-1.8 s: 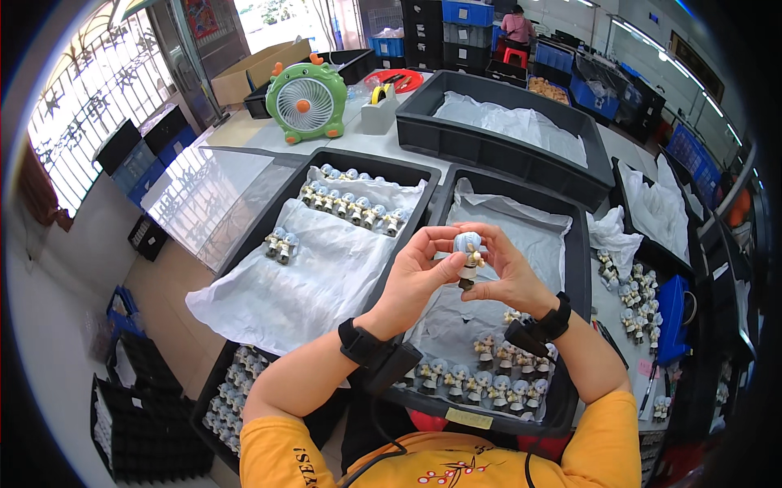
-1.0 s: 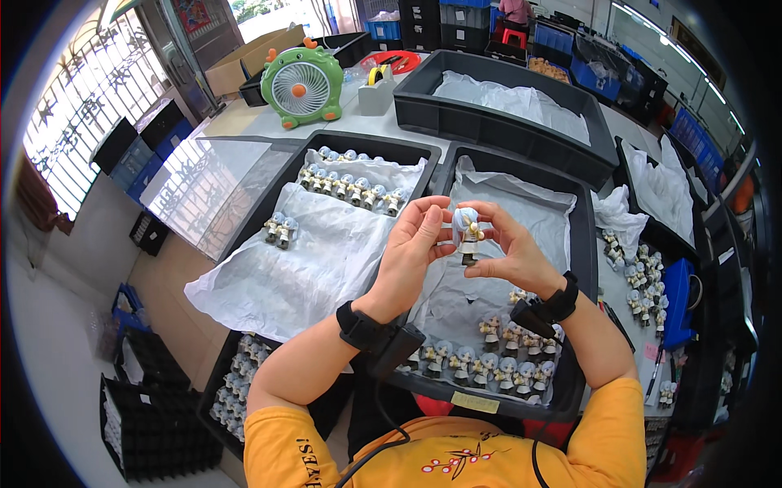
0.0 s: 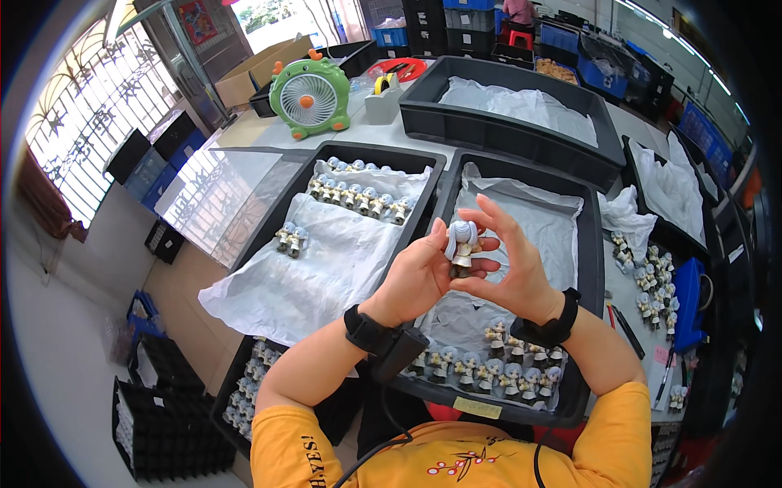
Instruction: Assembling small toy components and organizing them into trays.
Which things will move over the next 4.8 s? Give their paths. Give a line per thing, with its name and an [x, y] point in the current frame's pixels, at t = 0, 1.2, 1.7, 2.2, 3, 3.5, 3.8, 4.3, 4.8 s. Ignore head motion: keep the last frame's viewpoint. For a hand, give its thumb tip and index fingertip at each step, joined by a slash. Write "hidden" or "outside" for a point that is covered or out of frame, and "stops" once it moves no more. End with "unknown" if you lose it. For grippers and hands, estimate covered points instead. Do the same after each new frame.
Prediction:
small blue-haired figurine: [461, 246] [312, 224] [305, 244] stops
small blue-haired figurine: [522, 308] [522, 308] [522, 308] [491, 323] [464, 252] [465, 250] [470, 243] [476, 240] [459, 240]
left hand: [436, 216]/[484, 225] [323, 226]/[317, 214] [305, 241]/[304, 232] [487, 251]/[489, 228] [465, 239]/[474, 220] [471, 234]/[476, 216] [480, 226]/[482, 210] [486, 222]/[484, 209] [469, 218]/[468, 209]
right hand: [460, 287]/[482, 199] [491, 233]/[497, 188] [480, 273]/[474, 251] [496, 331]/[493, 310] [468, 282]/[475, 210] [474, 276]/[477, 204] [476, 268]/[484, 195] [478, 257]/[483, 196] [473, 261]/[479, 203]

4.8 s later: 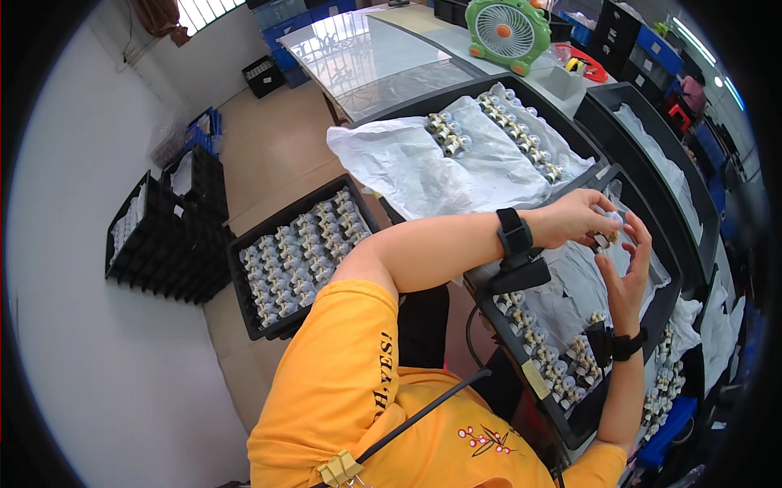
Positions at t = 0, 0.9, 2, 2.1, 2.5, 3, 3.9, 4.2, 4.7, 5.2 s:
small blue-haired figurine: [608, 231] [597, 228] [623, 241] [622, 240] [628, 236] stops
left hand: [619, 221]/[614, 214] [610, 218]/[602, 212] [609, 218]/[617, 218] [609, 219]/[618, 216] [613, 236]/[625, 211] [614, 240]/[627, 208] [615, 232]/[620, 205] [616, 250]/[626, 211] [616, 219]/[629, 212] [621, 210]/[636, 223]
right hand: [601, 255]/[632, 216] [603, 249]/[612, 229] [589, 268]/[632, 214] [589, 267]/[632, 214] [594, 263]/[633, 219] [597, 264]/[634, 217] [596, 263]/[632, 221] [595, 264]/[632, 224] [594, 265]/[651, 219] [590, 265]/[650, 222]

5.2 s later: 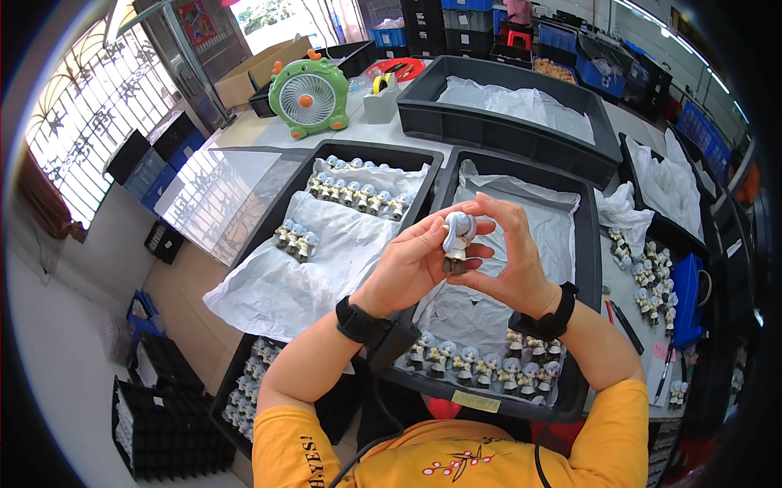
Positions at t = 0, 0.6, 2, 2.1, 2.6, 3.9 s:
small blue-haired figurine: [457, 240] [321, 233] [187, 471] [187, 471] [187, 471] hidden
left hand: [442, 215]/[476, 205] [335, 228]/[326, 214] outside outside outside outside
right hand: [457, 278]/[479, 200] [470, 249]/[492, 172] outside outside outside unknown

